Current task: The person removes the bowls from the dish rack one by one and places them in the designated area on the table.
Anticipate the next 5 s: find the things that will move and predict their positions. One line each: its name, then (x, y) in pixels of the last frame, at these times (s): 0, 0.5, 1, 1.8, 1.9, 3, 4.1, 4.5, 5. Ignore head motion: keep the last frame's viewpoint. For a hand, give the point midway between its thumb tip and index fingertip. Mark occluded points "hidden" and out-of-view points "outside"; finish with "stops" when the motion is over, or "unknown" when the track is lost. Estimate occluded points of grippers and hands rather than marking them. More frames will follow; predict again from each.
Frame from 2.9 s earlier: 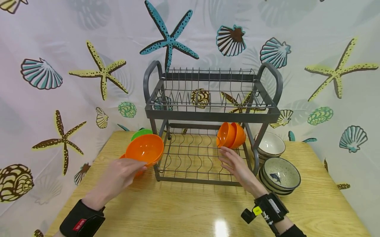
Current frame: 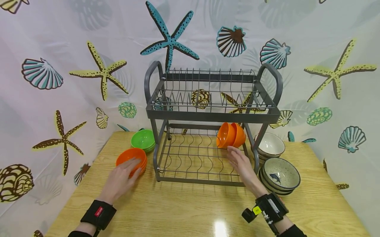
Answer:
orange plastic bowl: (226, 136) (226, 136) (226, 136) (223, 133) (223, 133) (225, 134) (222, 131) (220, 133) (218, 134)
left hand: (146, 163) (154, 162) (156, 164) (156, 163) (156, 163) (157, 164) (155, 162) (157, 162) (163, 162)
right hand: (229, 147) (230, 141) (228, 132) (223, 127) (223, 127) (217, 124) (215, 120) (216, 121) (218, 119)

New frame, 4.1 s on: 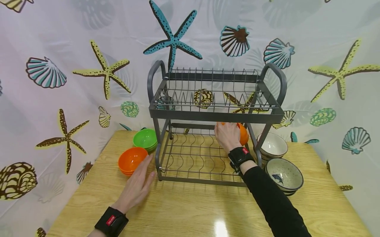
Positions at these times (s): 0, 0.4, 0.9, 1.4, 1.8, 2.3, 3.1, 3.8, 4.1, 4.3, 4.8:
orange plastic bowl: (224, 131) (223, 133) (220, 134) (216, 141) (210, 151) (208, 160) (209, 166) (189, 159) (175, 154) (167, 153) (146, 150)
left hand: (157, 162) (159, 161) (165, 162) (174, 159) (190, 161) (207, 168) (207, 180) (186, 173) (176, 171) (167, 168) (152, 165)
right hand: (217, 120) (219, 120) (220, 119) (223, 130) (219, 138) (216, 146) (217, 151) (219, 153) (218, 155) stops

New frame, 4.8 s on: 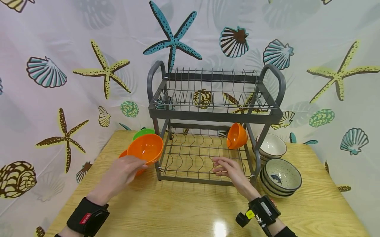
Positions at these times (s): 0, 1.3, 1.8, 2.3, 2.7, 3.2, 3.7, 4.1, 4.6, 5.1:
orange plastic bowl: (145, 149) (133, 154) (132, 158) stops
left hand: (151, 164) (140, 165) (139, 169) (140, 167) (146, 159) (152, 158) (155, 157) stops
right hand: (216, 158) (216, 159) (216, 159) (216, 159) (219, 155) (229, 148) (231, 143) (232, 136) (234, 132) (232, 131)

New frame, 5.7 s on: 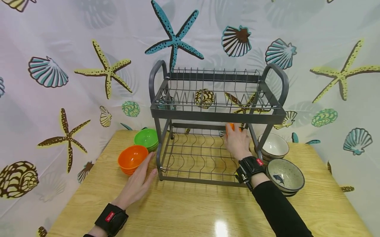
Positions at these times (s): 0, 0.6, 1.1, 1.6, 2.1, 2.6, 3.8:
orange plastic bowl: (234, 131) (232, 130) (223, 137) (219, 148) (215, 159) (210, 170) (173, 156)
left hand: (158, 159) (159, 158) (167, 161) (180, 164) (197, 170) (208, 180) (173, 167)
right hand: (225, 127) (225, 124) (228, 124) (226, 134) (222, 145) (215, 154) (226, 162)

